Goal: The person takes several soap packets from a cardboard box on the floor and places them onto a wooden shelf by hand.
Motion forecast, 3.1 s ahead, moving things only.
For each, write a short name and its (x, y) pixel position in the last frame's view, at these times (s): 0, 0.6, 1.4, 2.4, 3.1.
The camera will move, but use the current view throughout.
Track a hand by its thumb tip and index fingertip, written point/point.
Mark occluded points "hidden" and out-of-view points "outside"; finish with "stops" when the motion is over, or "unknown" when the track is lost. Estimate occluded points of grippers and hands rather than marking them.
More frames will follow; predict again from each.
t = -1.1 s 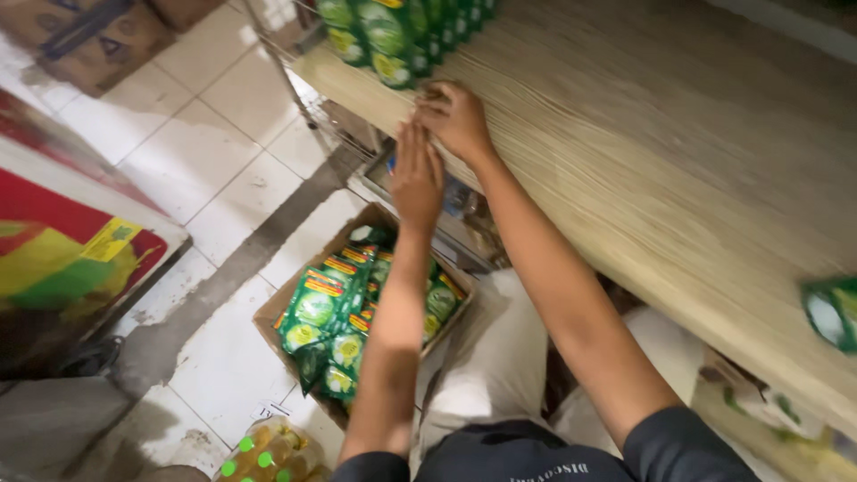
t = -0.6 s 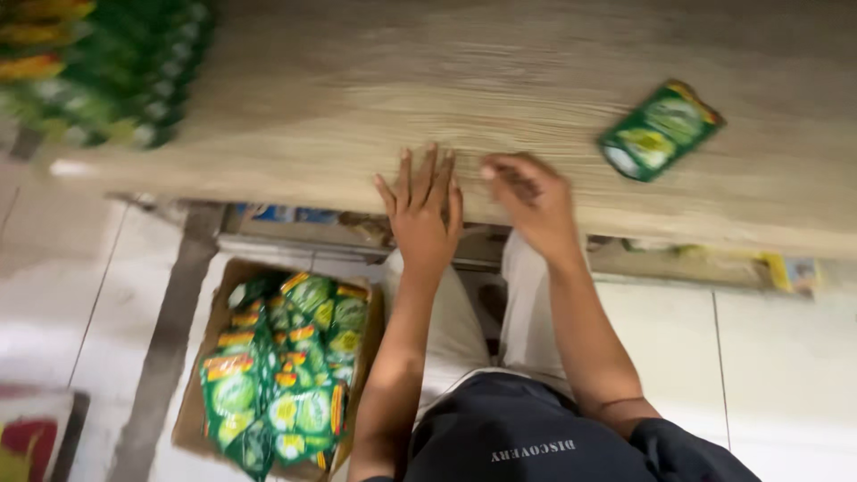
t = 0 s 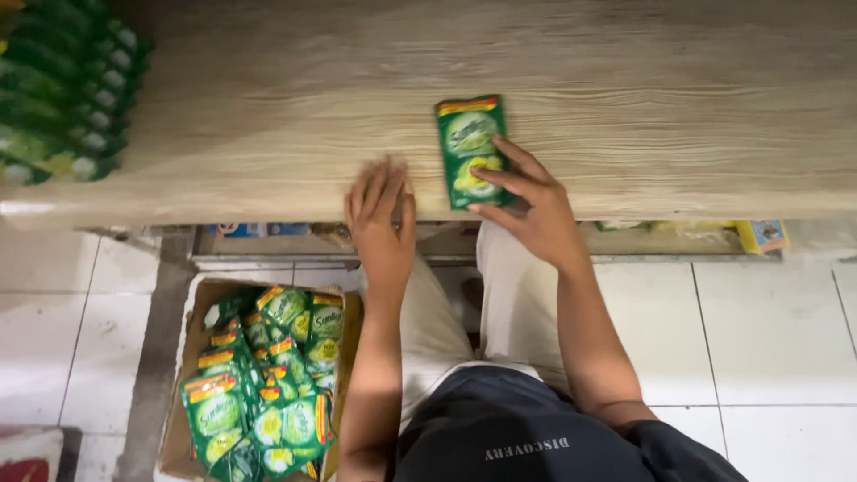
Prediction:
green Sunlight soap packet: (473, 151) (447, 164) (352, 124) (221, 26) outside
left hand: (405, 191)/(402, 164) (404, 208)/(399, 181) (272, 175)/(271, 165) (200, 180)/(202, 160) (198, 178)/(202, 160)
right hand: (476, 208)/(478, 169) (460, 209)/(475, 166) (320, 178)/(317, 161) (199, 79)/(217, 62) (171, 46)/(182, 28)

